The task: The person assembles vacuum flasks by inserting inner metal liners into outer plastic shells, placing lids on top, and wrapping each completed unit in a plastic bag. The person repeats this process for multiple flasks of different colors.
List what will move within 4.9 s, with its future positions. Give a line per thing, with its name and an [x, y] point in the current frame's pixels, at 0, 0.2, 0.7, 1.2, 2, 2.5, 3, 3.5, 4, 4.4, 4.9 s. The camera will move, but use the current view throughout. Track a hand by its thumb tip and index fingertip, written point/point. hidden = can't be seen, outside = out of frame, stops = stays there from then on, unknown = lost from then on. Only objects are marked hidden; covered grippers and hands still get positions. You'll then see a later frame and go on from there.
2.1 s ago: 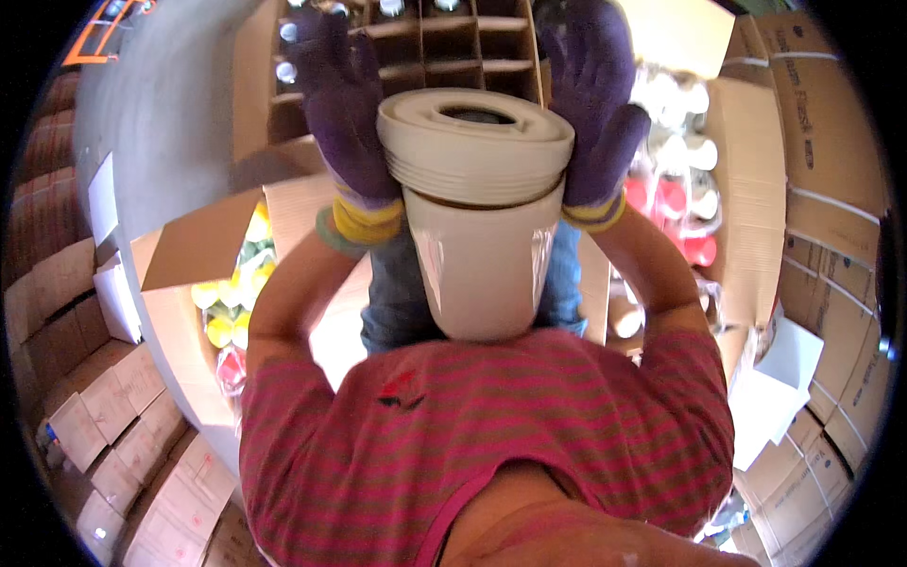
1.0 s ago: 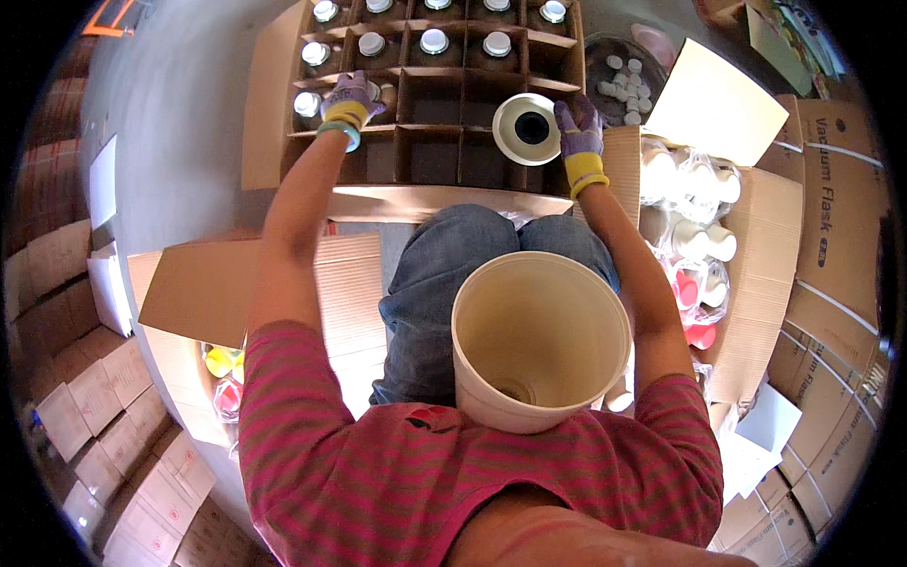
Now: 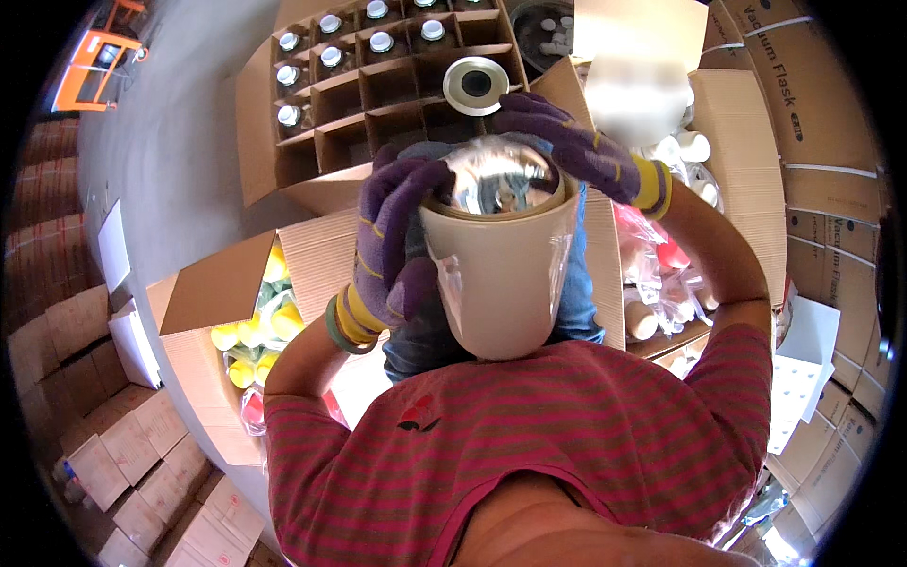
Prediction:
cream plastic flask shell: [500, 272] [499, 275] [526, 290] [536, 307] [550, 244] [645, 181] [657, 192] [638, 214] [489, 261] [500, 261] [500, 261]
cream threaded flask base with black center: [476, 85] [476, 85] [476, 85] [476, 85] [476, 85] [476, 85] [476, 85] [476, 85] [476, 85] [476, 85] [459, 52]
shiny silver flask liner: [497, 179] [497, 195] [528, 233] [548, 283] hidden hidden hidden hidden [485, 225] [497, 202] [497, 202]
cream cup lid: hidden hidden hidden hidden [476, 350] [376, 256] [426, 289] [512, 286] hidden hidden hidden
left hand: [436, 271]/[429, 172] [462, 262]/[418, 165] [524, 330]/[441, 168] [546, 355]/[492, 217] [464, 315]/[407, 241] [406, 279]/[328, 211] [463, 339]/[362, 213] [534, 339]/[454, 206] [459, 344]/[454, 319] [345, 144]/[362, 137] [459, 66]/[437, 45]
right hand: [551, 156]/[506, 118] [526, 172]/[467, 139] [562, 253]/[501, 206] [572, 273]/[542, 244] [604, 262]/[585, 179] [737, 228]/[709, 191] [723, 232]/[687, 203] [693, 228]/[667, 196] [505, 292]/[462, 206] [517, 73]/[519, 66] [476, 59]/[489, 38]

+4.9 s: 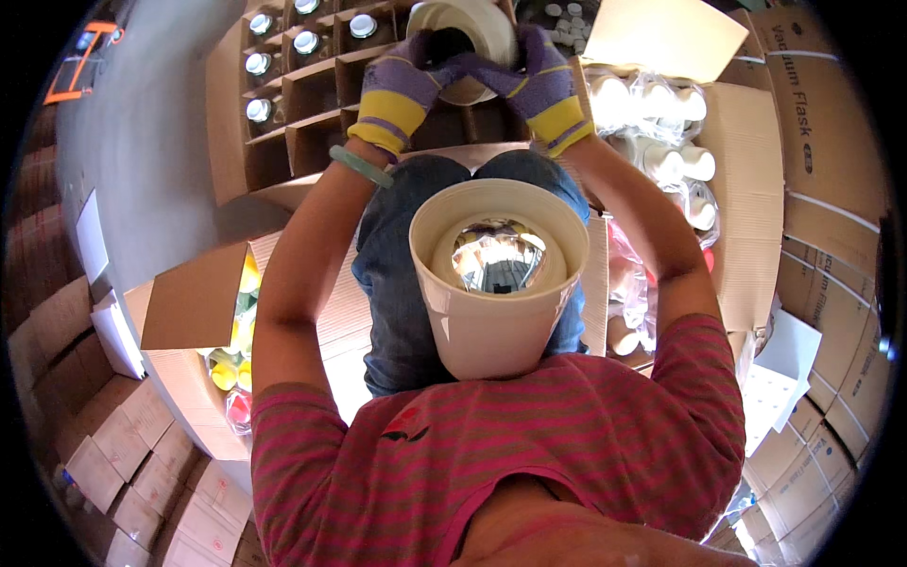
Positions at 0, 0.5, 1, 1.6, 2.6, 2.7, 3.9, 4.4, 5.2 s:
cream plastic flask shell: [496, 298] [496, 298] [496, 298] [496, 298] [501, 316] [503, 317] [468, 328] [467, 334] [476, 324]
cream threaded flask base with black center: [461, 48] [424, 45] [524, 157] [513, 141] [493, 266] [494, 267] [487, 261] [503, 275] [533, 270]
left hand: [460, 66]/[435, 38] [386, 63]/[389, 29] [457, 180]/[429, 75] [479, 151]/[439, 13] [403, 220]/[469, 196] [406, 224]/[469, 199] [394, 200]/[420, 137] [402, 231]/[423, 160] [440, 282]/[477, 182]
right hand: [480, 59]/[498, 34] [525, 64]/[513, 14] outside [538, 257]/outside [574, 313]/[530, 272] [575, 311]/[531, 273] [592, 271]/[542, 247] [626, 259]/[532, 228] [602, 246]/[523, 224]

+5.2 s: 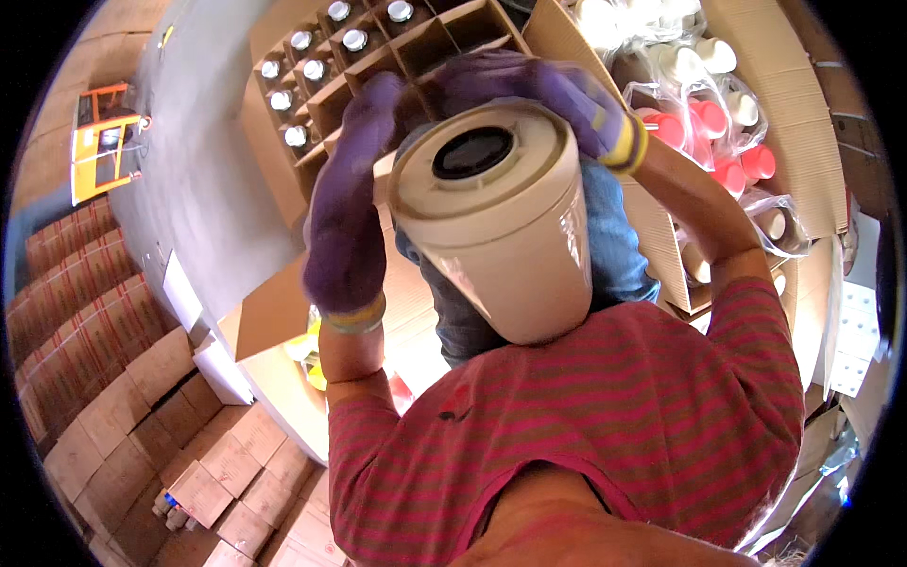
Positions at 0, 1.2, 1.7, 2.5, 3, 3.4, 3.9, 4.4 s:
cream plastic flask shell: [510, 262] [473, 271] [467, 289] [436, 324] [508, 290] [526, 332] [551, 376] [555, 385]
cream threaded flask base with black center: [480, 163] [459, 182] [459, 201] [427, 194] [474, 200] [499, 244] [566, 327] [584, 295]
small metal rod tool: hidden hidden hidden hidden [632, 128] [657, 104] [578, 457] hidden
left hand: [390, 197]/[410, 115] [409, 183]/[410, 205] [414, 208]/[400, 226] [421, 143]/[458, 111] [359, 225]/[378, 164] [473, 358]/[428, 243] [524, 398]/[524, 325] [548, 368]/[537, 256]
right hand: [537, 114]/[472, 133] [545, 235]/[469, 176] [559, 255]/[499, 211] [493, 246]/[437, 205] [611, 116]/[605, 80] [635, 71]/[629, 68] [638, 325]/[627, 322] [631, 270]/[595, 253]

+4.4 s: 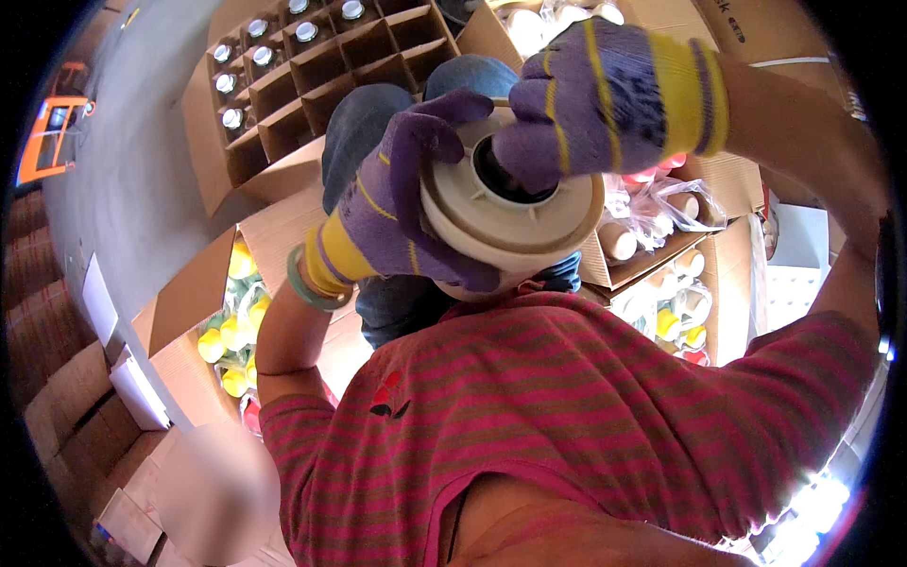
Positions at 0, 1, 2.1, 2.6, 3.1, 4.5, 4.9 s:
cream plastic flask shell: [496, 255] [502, 277] [503, 265] [522, 239] [510, 274] [465, 218] [420, 235]
cream threaded flask base with black center: [513, 181] [524, 204] [523, 189] [555, 168] [528, 201] [440, 144] [328, 220]
small metal rod tool: hidden hidden hidden [588, 159] hidden [543, 97] hidden
left hand: [482, 280]/[468, 142] [473, 302]/[473, 168] [478, 282]/[465, 164] [546, 252]/[536, 129] [456, 289]/[464, 162] [420, 247]/[368, 142] [294, 236]/[267, 218]
right hand: [553, 158]/[520, 135] [544, 209]/[523, 165] [540, 186]/[527, 149] [537, 127]/[558, 117] [560, 199]/[533, 166] [539, 98]/[549, 91] [496, 132]/[493, 89]

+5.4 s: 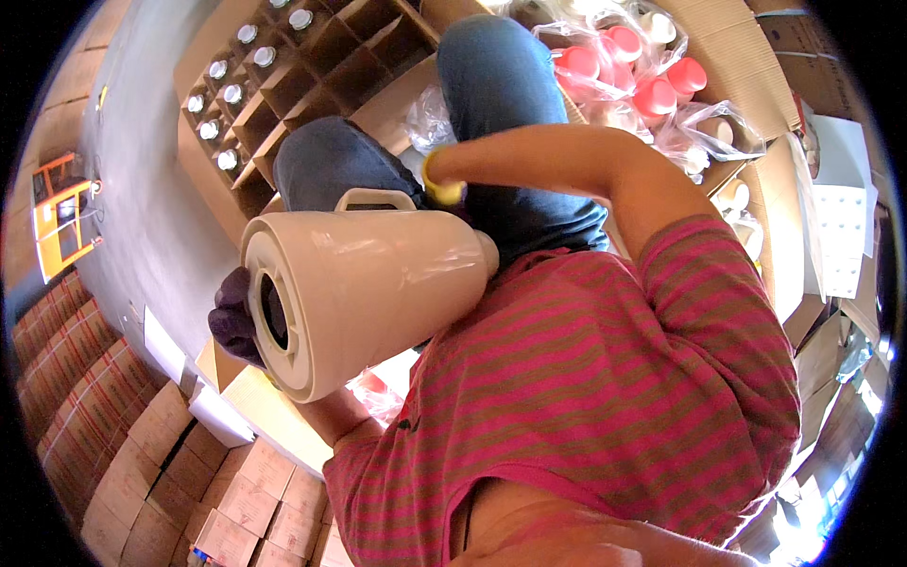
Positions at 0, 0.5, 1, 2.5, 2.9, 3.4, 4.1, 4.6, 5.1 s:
cream plastic flask shell: [385, 291] [366, 290] [389, 203] [366, 157] [347, 123] outside [534, 21] stops
cream threaded flask base with black center: [278, 309] [286, 316] [341, 149] hidden hidden hidden hidden hidden hidden
cream cup lid: [486, 255] [468, 242] hidden [417, 284] [330, 223] outside [535, 18] stops
clear plastic bag: [428, 120] [446, 139] [284, 89] [357, 133] [353, 112] outside [536, 22] stops
left hand: [268, 319]/[246, 309] [264, 323]/[236, 312] [348, 237]/[288, 191] [357, 287]/[389, 247] [331, 234]/[304, 203] outside [472, 40]/[488, 35] [370, 123]/[389, 106] [378, 10]/[388, 5]
right hand: [446, 206]/[437, 193] [450, 179]/[433, 180] [283, 34]/[313, 17] [476, 251]/[457, 236] [417, 185]/[417, 130] [567, 41]/[579, 21] outside outside outside

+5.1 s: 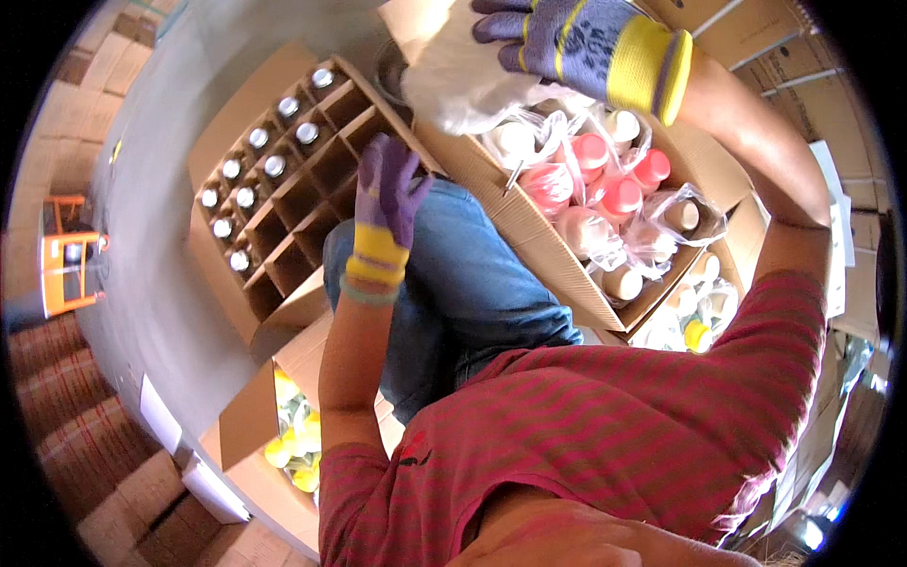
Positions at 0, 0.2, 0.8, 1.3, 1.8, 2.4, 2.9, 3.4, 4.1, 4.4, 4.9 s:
cream plastic flask shell: [475, 68] [376, 136] [354, 246] [414, 280] [411, 321] [415, 323] [413, 332] [422, 338] [411, 333] stops
cream threaded flask base with black center: hidden hidden hidden [382, 198] [389, 246] [386, 245] [377, 250] [376, 259] [366, 256] stops
clear plastic bag: [461, 85] [363, 173] [420, 307] hidden hidden hidden hidden hidden hidden hidden hidden
left hand: [388, 153]/[395, 140] [328, 201]/[325, 187] [333, 220]/[371, 201] [343, 215]/[347, 208] [353, 309]/[329, 256] [284, 286]/[287, 242] [216, 344]/[198, 289] [364, 325]/[333, 251] [298, 366]/[216, 299] [197, 387]/[165, 341] [201, 359]/[177, 298]
right hand: [543, 79]/[513, 60] [457, 69]/[398, 40] [379, 216]/[329, 215] [501, 312]/[494, 314] [404, 235]/[368, 227] [431, 178]/[386, 175] [505, 80]/[456, 69] [394, 250]/[342, 207] [463, 70]/[413, 72] [567, 40]/[515, 15] [538, 58]/[489, 31]

